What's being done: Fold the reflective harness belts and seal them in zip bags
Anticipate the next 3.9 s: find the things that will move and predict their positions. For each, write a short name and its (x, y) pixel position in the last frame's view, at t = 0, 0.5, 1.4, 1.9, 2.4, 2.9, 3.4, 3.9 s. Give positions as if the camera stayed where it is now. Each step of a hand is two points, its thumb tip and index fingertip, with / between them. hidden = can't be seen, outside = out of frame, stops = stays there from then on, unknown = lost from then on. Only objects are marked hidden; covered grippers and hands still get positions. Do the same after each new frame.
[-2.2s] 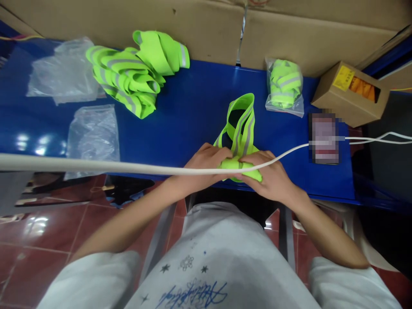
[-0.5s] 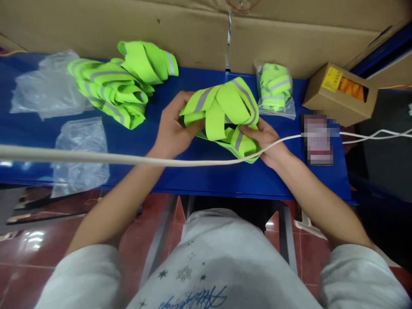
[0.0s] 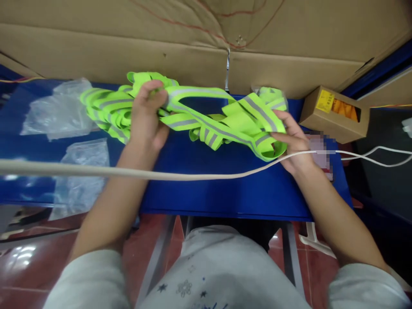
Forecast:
neon green reflective harness belt: (219, 122) (205, 122) (243, 151) (240, 155) (244, 156) stops
left hand: (170, 95)/(161, 88) (175, 105)/(168, 88) (245, 166)/(244, 147) (229, 157)/(228, 150) (232, 150)/(226, 144) (239, 149)/(236, 143) (237, 151)/(236, 143) (240, 157)/(236, 154)
right hand: (268, 134)/(266, 113) (273, 129)/(291, 92) (242, 155)/(245, 163) (242, 150)/(237, 140) (239, 148)/(239, 145) (251, 141)/(258, 149) (249, 144)/(251, 146) (251, 143)/(260, 151)

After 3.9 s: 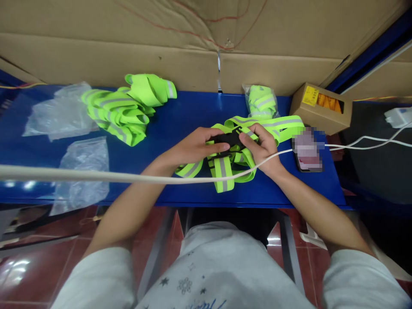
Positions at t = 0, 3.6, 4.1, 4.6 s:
neon green reflective harness belt: (235, 148) (156, 95) (164, 109) (251, 94)
right hand: (241, 133)/(251, 141) (342, 48)/(354, 40) (354, 10)/(356, 13) outside

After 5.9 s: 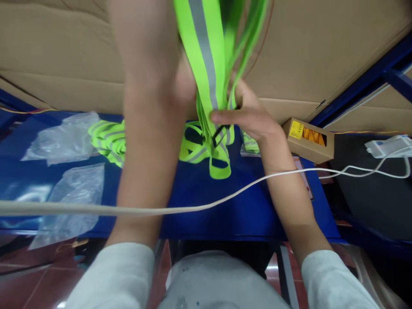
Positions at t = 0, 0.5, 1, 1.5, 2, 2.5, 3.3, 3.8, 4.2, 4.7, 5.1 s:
neon green reflective harness belt: (212, 86) (186, 92) (148, 140) (180, 166) (196, 152) (205, 155) (205, 156) (207, 154) (208, 154) (207, 154) (211, 151)
right hand: (211, 120)/(205, 78) (218, 154)/(201, 144) (225, 128)/(220, 125) (214, 134)/(207, 120) (169, 213)/(163, 188) (198, 212)/(188, 191) (205, 205)/(193, 195) (204, 206)/(201, 200) (201, 203)/(203, 181) (203, 200)/(209, 178) (207, 186)/(217, 169)

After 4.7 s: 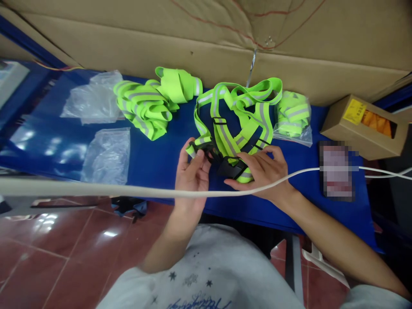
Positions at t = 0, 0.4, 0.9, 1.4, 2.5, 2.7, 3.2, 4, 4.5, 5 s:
left hand: (205, 149)/(194, 141) (219, 150)/(207, 152) (227, 152)/(220, 155) (231, 155)/(222, 162) unknown
right hand: (226, 179)/(236, 157) (233, 165)/(247, 148) (240, 159)/(251, 147) (242, 160)/(247, 147) (251, 153)/(242, 153) (252, 151)/(241, 152) (251, 151)/(242, 152) (250, 147)/(242, 146) (251, 147)/(254, 146) (247, 153)/(248, 162)

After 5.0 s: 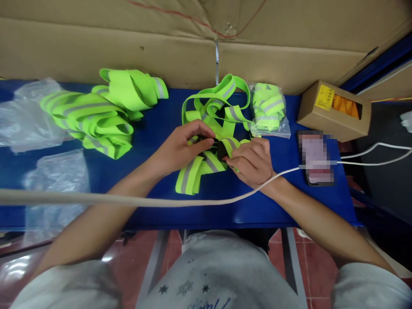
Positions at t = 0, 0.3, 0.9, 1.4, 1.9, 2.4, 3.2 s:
left hand: (215, 141)/(213, 138) (219, 142)/(216, 144) (214, 137)/(215, 135) (218, 140)/(223, 139) (221, 154)/(223, 133) (214, 148)/(216, 129) (204, 138)/(203, 129)
right hand: (226, 158)/(230, 167) (225, 161)/(226, 169) (230, 155)/(230, 164) (226, 161)/(227, 169) (226, 157)/(221, 153) (217, 167)/(219, 134) (223, 158)/(234, 158)

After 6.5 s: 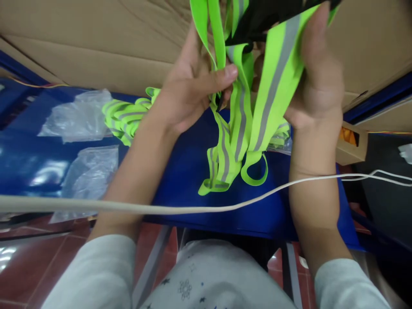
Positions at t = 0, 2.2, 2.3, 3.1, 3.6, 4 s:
neon green reflective harness belt: (248, 94) (239, 150) (223, 157) (232, 157) stops
right hand: (287, 12)/(254, 3) (285, 165)/(244, 114) (244, 209)/(213, 191) (238, 234)/(230, 229) (255, 217)/(233, 205) (235, 212)/(232, 205)

